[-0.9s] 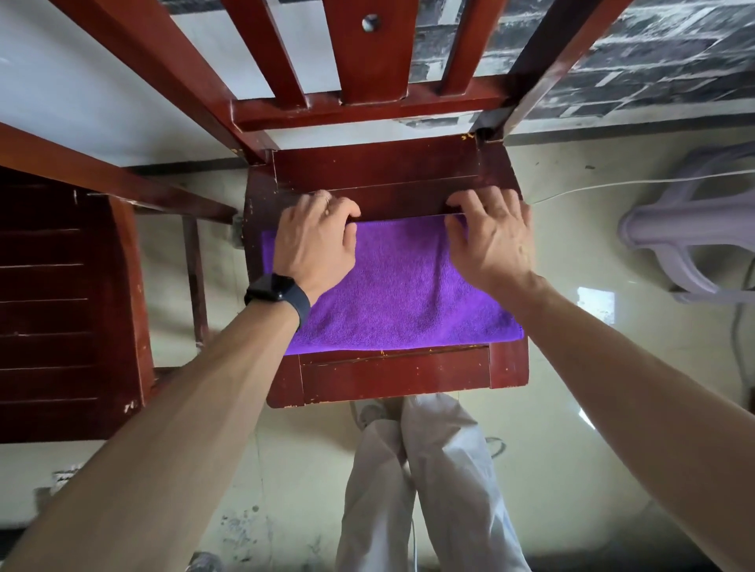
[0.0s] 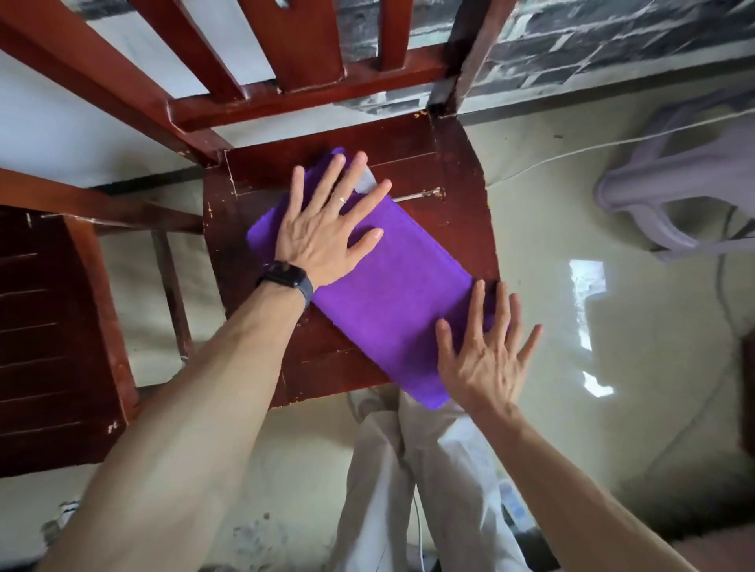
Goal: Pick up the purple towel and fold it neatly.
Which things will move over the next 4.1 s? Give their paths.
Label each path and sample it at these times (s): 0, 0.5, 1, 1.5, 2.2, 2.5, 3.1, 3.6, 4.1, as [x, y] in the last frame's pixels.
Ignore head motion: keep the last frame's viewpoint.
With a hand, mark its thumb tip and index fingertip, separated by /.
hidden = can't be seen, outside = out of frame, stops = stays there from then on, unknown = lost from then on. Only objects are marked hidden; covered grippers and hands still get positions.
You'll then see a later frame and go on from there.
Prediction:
purple towel: [375, 278] [380, 282] [385, 317] [387, 339] [385, 278] [385, 277] [384, 274] [383, 276] [398, 278]
left hand: [373, 230]/[378, 181] [350, 389]/[334, 396] [360, 435]/[341, 437] [333, 431]/[340, 408] [323, 211]/[324, 236] [323, 216]/[307, 221] [373, 268]/[358, 220] [331, 265]/[307, 257] [336, 280]/[326, 260]
right hand: [446, 325]/[485, 288] [450, 371]/[466, 362] [457, 412]/[480, 410] [496, 414]/[474, 378] [446, 210]/[447, 226] [445, 212]/[460, 223] [401, 265]/[424, 221] [434, 269]/[454, 257] [453, 282]/[461, 252]

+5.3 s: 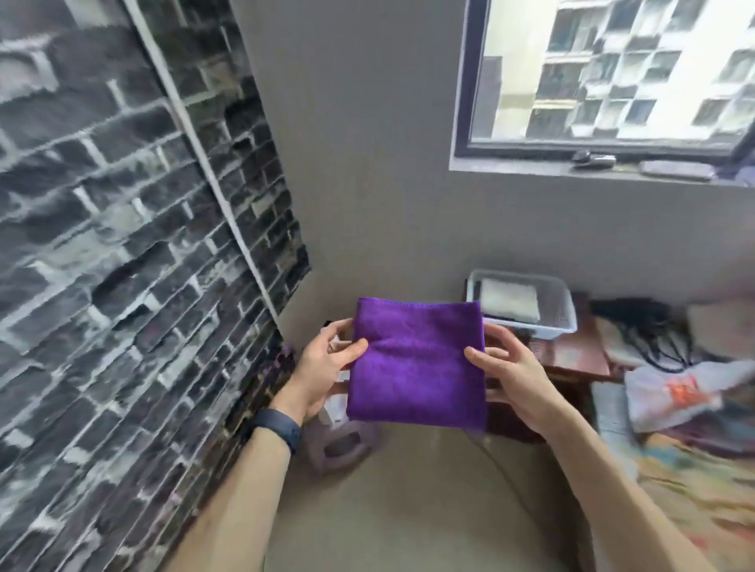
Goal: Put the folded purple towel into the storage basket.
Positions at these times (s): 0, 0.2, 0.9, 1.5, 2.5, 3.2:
purple towel: [418, 362] [483, 321] [520, 287] [513, 293] [507, 297] [505, 299]
left hand: [367, 343]/[365, 324] [438, 300]/[435, 288] [491, 270]/[487, 271] [488, 280]/[484, 281] [504, 301]/[498, 285] [504, 299]/[497, 289]
right hand: [465, 353]/[467, 327] [525, 312]/[527, 296] [547, 280]/[550, 275] [535, 286]/[538, 287] [512, 296]/[516, 287] [511, 296]/[516, 289]

